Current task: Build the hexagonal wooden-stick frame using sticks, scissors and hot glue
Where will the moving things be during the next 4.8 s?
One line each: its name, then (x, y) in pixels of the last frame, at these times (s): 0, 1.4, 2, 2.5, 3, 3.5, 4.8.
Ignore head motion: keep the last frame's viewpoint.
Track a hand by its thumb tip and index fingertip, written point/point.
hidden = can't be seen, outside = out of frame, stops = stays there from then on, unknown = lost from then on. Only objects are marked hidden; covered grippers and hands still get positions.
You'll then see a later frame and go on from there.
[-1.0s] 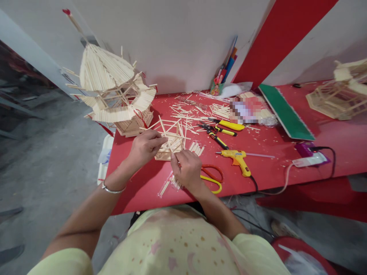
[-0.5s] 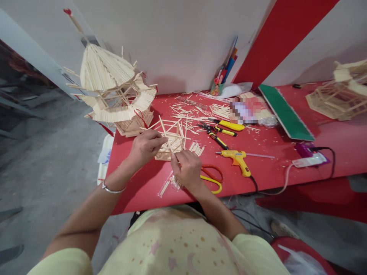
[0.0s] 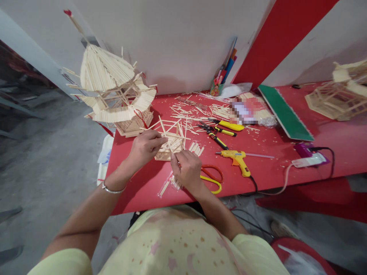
right hand: (172, 155)/(174, 162) (172, 155)/(175, 162) (172, 155)/(174, 162) (172, 156)/(174, 162) (172, 156)/(175, 162) (172, 156)/(175, 161) (182, 150)/(180, 154)

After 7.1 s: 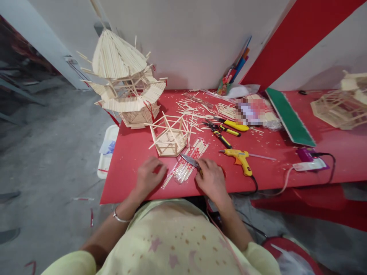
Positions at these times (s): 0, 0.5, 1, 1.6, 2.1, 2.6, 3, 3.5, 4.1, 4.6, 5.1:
scissors with red and yellow handles: (198, 167) (209, 161) (209, 164) stops
bunch of plastic-wrapped wooden sticks: (187, 164) (199, 158) (186, 171) stops
left hand: (166, 164)/(163, 168) (198, 174)/(195, 162) (158, 154)/(155, 153) (169, 159)/(170, 160) (168, 165)/(169, 160) (151, 151)/(148, 145) (155, 155)/(157, 152) (159, 160)/(161, 155) (160, 159)/(162, 150) (159, 159)/(163, 151) (162, 159)/(167, 151)
right hand: (200, 171)/(196, 159) (208, 164)/(207, 156) (192, 159)/(191, 152) (182, 151)/(181, 144) (181, 150)/(181, 142) (183, 147)/(180, 147) (184, 143)/(180, 143) (186, 149)/(182, 140) (183, 153)/(180, 147) (181, 151)/(177, 153) (180, 151)/(177, 147)

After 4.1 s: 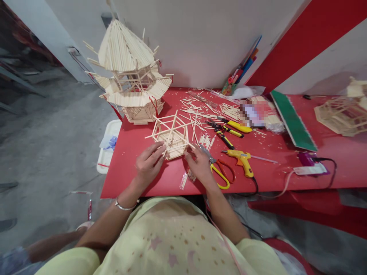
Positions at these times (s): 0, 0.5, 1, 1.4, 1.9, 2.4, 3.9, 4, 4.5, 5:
yellow hot glue gun: (243, 158) (243, 158) (243, 158) (243, 158) (242, 158) (251, 158) (198, 148) (198, 148) (201, 147) (224, 152)
left hand: (163, 155)/(166, 147) (163, 156)/(168, 148) (166, 156)/(171, 148) stops
right hand: (187, 152)/(183, 145) (185, 149)/(180, 150) (184, 148)/(181, 145) (206, 155)/(205, 146) (244, 169)/(248, 163) (247, 167)/(250, 162) (197, 156)/(200, 152) (197, 156)/(200, 153) (194, 154)/(201, 151) (210, 162)/(223, 163)

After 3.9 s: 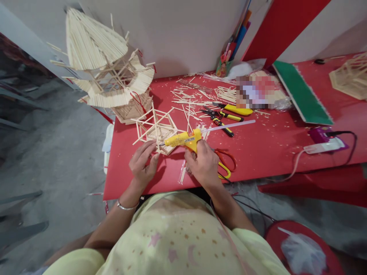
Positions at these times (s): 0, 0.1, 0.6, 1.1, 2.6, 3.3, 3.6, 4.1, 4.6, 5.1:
yellow hot glue gun: (188, 141) (188, 140) (189, 140) (217, 141) (240, 149) stops
left hand: (158, 155)/(157, 145) (158, 154)/(157, 145) (158, 153)/(157, 143) (157, 154)/(155, 143) (157, 154)/(152, 143) (149, 154)/(148, 147) stops
right hand: (189, 149)/(192, 145) (189, 149)/(192, 145) (185, 148)/(193, 144) (204, 153)/(219, 153) (170, 156)/(154, 148) (169, 158)/(155, 150) stops

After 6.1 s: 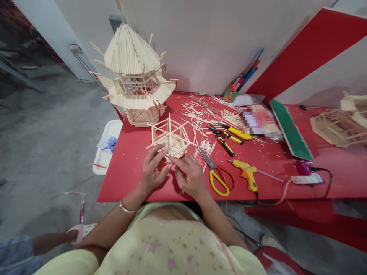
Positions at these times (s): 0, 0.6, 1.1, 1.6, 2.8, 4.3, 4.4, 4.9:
right hand: (178, 168)/(169, 157) (177, 168)/(169, 157) (177, 169)/(169, 157) (177, 170)/(170, 157) (197, 152)/(191, 147) (181, 166)/(169, 158) stops

